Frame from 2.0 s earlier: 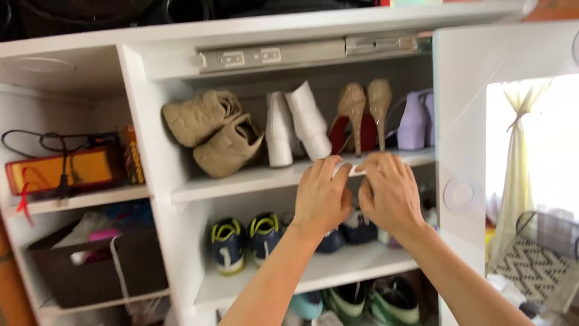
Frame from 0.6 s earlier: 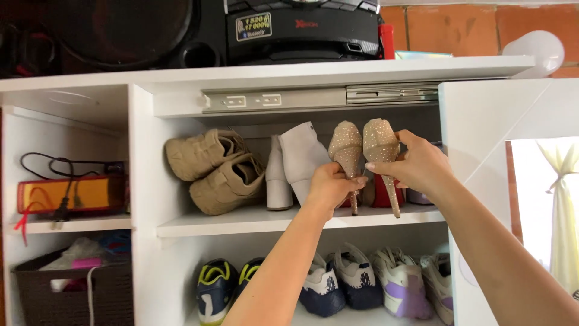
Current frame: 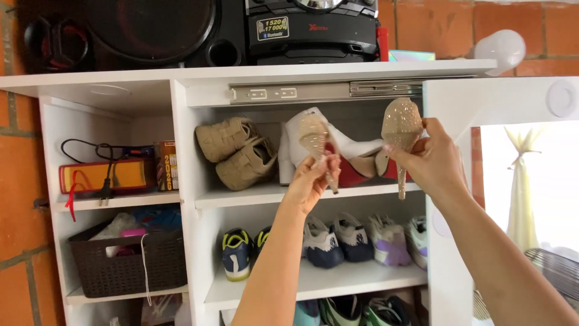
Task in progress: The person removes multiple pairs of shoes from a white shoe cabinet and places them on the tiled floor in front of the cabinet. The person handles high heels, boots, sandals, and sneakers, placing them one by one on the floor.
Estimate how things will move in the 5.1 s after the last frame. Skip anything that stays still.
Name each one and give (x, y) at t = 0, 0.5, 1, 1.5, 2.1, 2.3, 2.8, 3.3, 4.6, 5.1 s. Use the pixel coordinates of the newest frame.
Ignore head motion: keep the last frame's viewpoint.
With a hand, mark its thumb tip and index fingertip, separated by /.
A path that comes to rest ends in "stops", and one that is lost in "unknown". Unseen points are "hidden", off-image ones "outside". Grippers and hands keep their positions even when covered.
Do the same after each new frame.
glittery gold stiletto with red sole: (324, 149) (343, 164) (349, 189) outside outside outside outside outside outside hidden
glittery gold stiletto with red sole: (398, 138) (435, 155) (449, 193) outside outside outside outside outside outside outside
left hand: (327, 160)/(326, 154) (311, 140)/(319, 143) (347, 190)/(355, 194) outside outside outside outside outside outside outside
right hand: (389, 152)/(412, 127) (426, 162)/(451, 139) (464, 193)/(467, 190) outside outside outside outside outside outside outside

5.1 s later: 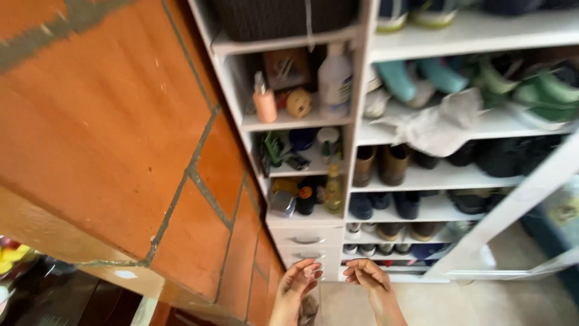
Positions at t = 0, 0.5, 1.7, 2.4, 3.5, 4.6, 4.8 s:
white block-heel ankle boot: outside outside outside outside outside outside (468, 90)
white block-heel ankle boot: hidden hidden outside outside outside outside (534, 70)
left hand: (308, 270)/(313, 262) (380, 227)/(385, 221) outside outside outside (543, 34)/(492, 72) (427, 133)/(394, 154)
right hand: (357, 269)/(348, 266) (458, 244)/(441, 244) outside outside outside outside (512, 117)/(520, 127)

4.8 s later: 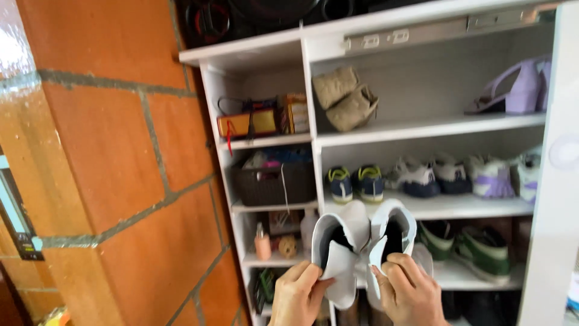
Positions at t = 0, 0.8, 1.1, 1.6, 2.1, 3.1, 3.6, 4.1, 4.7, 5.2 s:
white block-heel ankle boot: (340, 249) outside outside outside outside outside outside outside hidden hidden
white block-heel ankle boot: (392, 240) outside outside outside outside outside outside outside hidden hidden
left hand: (332, 274)/(311, 286) outside outside outside outside outside outside outside outside (395, 288)/(403, 270)
right hand: (376, 267)/(385, 274) outside outside outside outside outside outside outside outside (456, 308)/(445, 302)

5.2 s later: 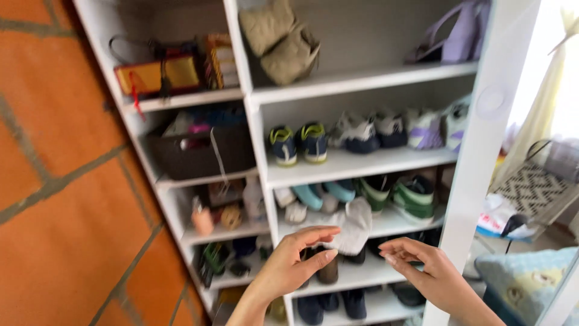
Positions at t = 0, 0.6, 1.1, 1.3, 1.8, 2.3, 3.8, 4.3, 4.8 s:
lilac block-heel sandal: (452, 38) (452, 38) (449, 14) (440, 34) (416, 37) (375, 45) (347, 128) (365, 234) outside
lilac block-heel sandal: (481, 29) (481, 29) (460, 34) (453, 36) (437, 39) (400, 44) (390, 122) (401, 226) (374, 323)
left hand: (334, 252)/(341, 232) (393, 100)/(399, 86) (431, 43)/(430, 37) (437, 40)/(437, 27) (423, 44)/(420, 23) (384, 45)/(375, 26) (358, 154)/(351, 125) (378, 289)/(357, 281) outside
right hand: (388, 257)/(379, 253) (427, 83)/(424, 76) outside outside (426, 6)/(443, 5) (387, 53)/(398, 28) (375, 141)/(392, 125) (387, 273)/(402, 265) outside

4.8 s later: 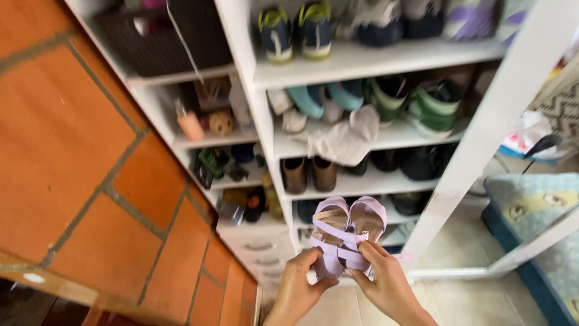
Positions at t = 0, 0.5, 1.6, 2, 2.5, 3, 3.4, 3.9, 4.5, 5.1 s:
lilac block-heel sandal: (329, 234) (282, 299) (294, 325) (291, 309) (292, 303) (290, 307) (290, 307) (290, 307) hidden hidden
lilac block-heel sandal: (365, 231) (326, 307) outside (308, 325) (308, 312) (306, 314) (306, 314) (306, 314) (306, 314) hidden
left hand: (338, 281)/(321, 271) outside outside outside outside outside outside outside (283, 294)/(287, 285) (292, 167)/(295, 150)
right hand: (349, 270)/(358, 263) outside/(306, 321) outside outside outside outside outside outside (333, 311)/(327, 295) (329, 158)/(325, 145)

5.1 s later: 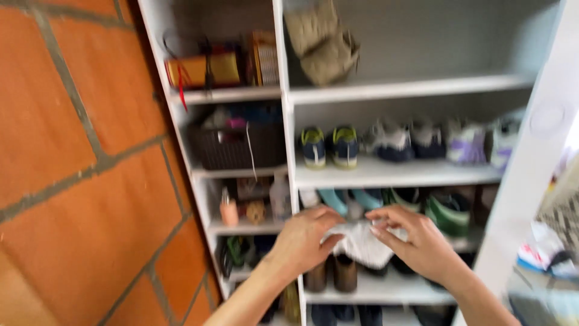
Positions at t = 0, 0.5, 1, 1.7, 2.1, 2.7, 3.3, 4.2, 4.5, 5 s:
beige lace-up sneaker: (310, 27) (312, 21) (296, 32) (324, 25) (354, 31) (409, 187) outside outside outside outside
beige lace-up sneaker: (329, 59) (333, 59) (329, 61) (349, 51) (387, 44) (413, 180) (369, 323) outside outside outside
left hand: (341, 236)/(343, 221) (314, 53)/(325, 40) (314, 27)/(325, 22) (306, 32)/(319, 29) (315, 63)/(329, 67) (344, 251)/(357, 260) outside outside outside outside
right hand: (374, 231)/(367, 220) (337, 70)/(351, 42) (320, 62)/(332, 58) (329, 57)/(336, 44) (356, 87)/(358, 78) (383, 265)/(388, 250) outside outside outside outside

